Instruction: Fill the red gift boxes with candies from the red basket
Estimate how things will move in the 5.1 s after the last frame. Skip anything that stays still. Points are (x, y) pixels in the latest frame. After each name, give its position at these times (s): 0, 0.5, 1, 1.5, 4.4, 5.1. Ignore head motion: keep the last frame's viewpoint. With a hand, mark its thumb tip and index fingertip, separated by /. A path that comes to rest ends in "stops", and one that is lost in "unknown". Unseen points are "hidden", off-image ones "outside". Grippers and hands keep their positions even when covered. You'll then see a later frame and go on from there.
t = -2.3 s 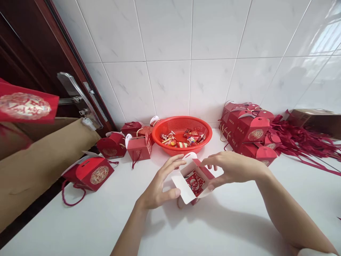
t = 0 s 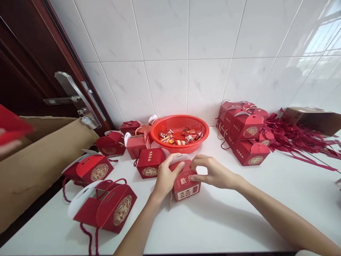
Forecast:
red gift box with tan rope handle: (185, 181) (185, 181) (187, 181) (188, 181) (274, 126) (274, 126)
left hand: (184, 161)/(182, 155) (184, 168)/(185, 163) (180, 165)/(181, 165) (183, 157)/(188, 151) unknown
right hand: (188, 178)/(194, 176) (189, 179)/(199, 174) (188, 179)/(188, 178) (190, 171)/(189, 170) (178, 164)/(175, 156) (190, 171)/(179, 173)

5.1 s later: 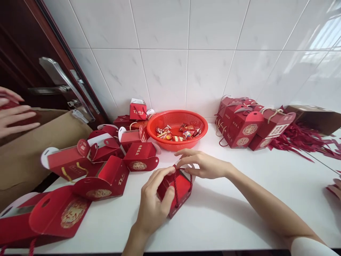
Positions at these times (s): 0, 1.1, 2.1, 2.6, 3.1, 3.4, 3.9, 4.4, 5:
red gift box with maroon cord handles: (176, 191) (188, 185) (188, 167) (189, 165) (189, 168) stops
red snack packet with blue and white cartoon: hidden hidden (185, 128) (185, 133) (180, 125) (161, 166) (156, 167) (158, 169) (159, 170)
left hand: (170, 186)/(175, 171) (178, 180)/(172, 160) (182, 173)/(175, 157) (175, 169)/(174, 156) (173, 167)/(167, 152) (167, 163)/(166, 160) (157, 162)/(159, 165) (160, 162)/(160, 167) (161, 163)/(161, 167)
right hand: (187, 169)/(175, 171) (198, 199)/(185, 164) (187, 133)/(185, 125) (184, 137)/(180, 131) (184, 128)/(178, 114) (168, 171)/(148, 145) (185, 128)/(178, 126) (186, 143)/(175, 138) (179, 132)/(179, 131)

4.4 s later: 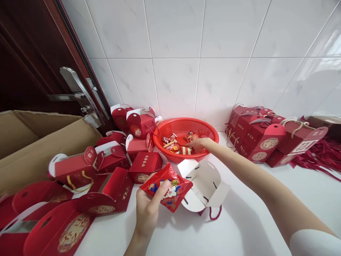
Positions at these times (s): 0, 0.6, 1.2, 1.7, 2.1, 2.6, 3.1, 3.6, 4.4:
red gift box with maroon cord handles: (203, 188) (203, 188) (203, 188) (203, 188) (203, 188) (203, 194) (201, 194) (205, 200) (200, 204)
red snack packet with blue and white cartoon: (167, 188) (168, 190) (171, 190) (170, 188) (190, 186) (204, 187) (198, 187) (204, 196) hidden
handful of small wrapped candies: (193, 145) (189, 141) (203, 177) (203, 197) hidden hidden hidden hidden hidden
left hand: (169, 180)/(169, 185) (171, 182)/(170, 185) (171, 182)/(172, 189) (169, 180)/(172, 178) (173, 183)/(181, 181) (187, 189)/(190, 186) (190, 197)/(193, 198) (179, 190)/(179, 176) (189, 193)/(191, 179)
right hand: (195, 154)/(184, 147) (189, 142)/(188, 141) (195, 169)/(196, 165) (189, 186)/(185, 172) (199, 175)/(191, 166) (204, 179)/(204, 180) (206, 196)/(213, 204) (224, 189)/(216, 163) unknown

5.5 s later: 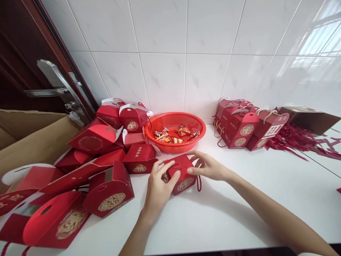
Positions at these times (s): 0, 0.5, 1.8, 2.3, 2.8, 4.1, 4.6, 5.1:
red gift box with maroon cord handles: (182, 174) (213, 162) (247, 147) stops
red gift box with round-holed flaps: (109, 191) (109, 191) (112, 190) (187, 185) (188, 179) (183, 170) stops
red snack packet with gold and black print: (183, 131) (183, 131) (183, 131) (183, 131) (183, 131) hidden hidden (175, 138)
left hand: (177, 170)/(174, 161) (188, 180)/(189, 167) (119, 184)/(111, 172) (185, 202)/(202, 205) (194, 191)/(196, 196) (186, 180)/(170, 159) (184, 180)/(174, 162) (184, 181)/(176, 163)
right hand: (186, 173)/(184, 157) (212, 161)/(213, 147) (232, 141)/(244, 127) (200, 173)/(193, 157) (200, 178)/(193, 173) (181, 136)/(179, 133) (179, 141)/(174, 138) (178, 145)/(166, 141)

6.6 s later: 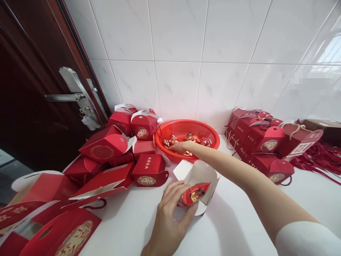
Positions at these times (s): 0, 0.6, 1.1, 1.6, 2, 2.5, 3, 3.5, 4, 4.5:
red gift box with round-holed flaps: (197, 185) (197, 185) (197, 185) (197, 185) (197, 185) (197, 185) (197, 185) (197, 185) (202, 192) (202, 193)
red snack packet with gold and black print: (195, 193) (196, 195) (197, 194) (197, 196) (198, 195) (192, 192) (184, 186) (189, 189) (202, 186) (204, 192)
handful of small wrapped candies: (174, 149) (193, 137) (193, 138) (184, 148) (189, 135) (211, 154) (206, 181) hidden hidden hidden
left hand: (193, 200)/(195, 189) (194, 202)/(194, 189) (194, 201)/(195, 190) (196, 202)/(197, 189) (194, 201)/(196, 190) (195, 201)/(196, 192) (190, 193)/(189, 196) (193, 197)/(192, 185) (192, 199)/(193, 205) (190, 200)/(192, 199)
right hand: (178, 157)/(169, 156) (200, 140)/(191, 138) (198, 138)/(191, 141) (185, 154)/(184, 153) (187, 141)/(185, 137) (211, 164)/(206, 161) (208, 173)/(194, 170) (194, 193)/(184, 180) (205, 172)/(195, 168) (219, 188)/(205, 174)

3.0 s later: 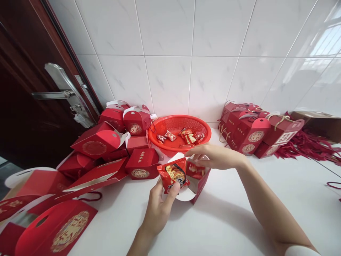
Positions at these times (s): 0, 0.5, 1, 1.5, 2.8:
red gift box with round-holed flaps: (193, 179) (193, 179) (190, 179) (190, 180) (194, 188)
red snack packet with gold and black print: (174, 175) (178, 178) (191, 175) (191, 179) hidden
left hand: (178, 181)/(179, 184) (182, 185)/(183, 174) (181, 186)/(182, 192) (179, 187)/(182, 187) (192, 200)/(190, 183)
right hand: (197, 163)/(184, 161) (182, 180)/(173, 169) (194, 161)/(184, 159) (204, 174)/(193, 163) (207, 192)/(201, 179)

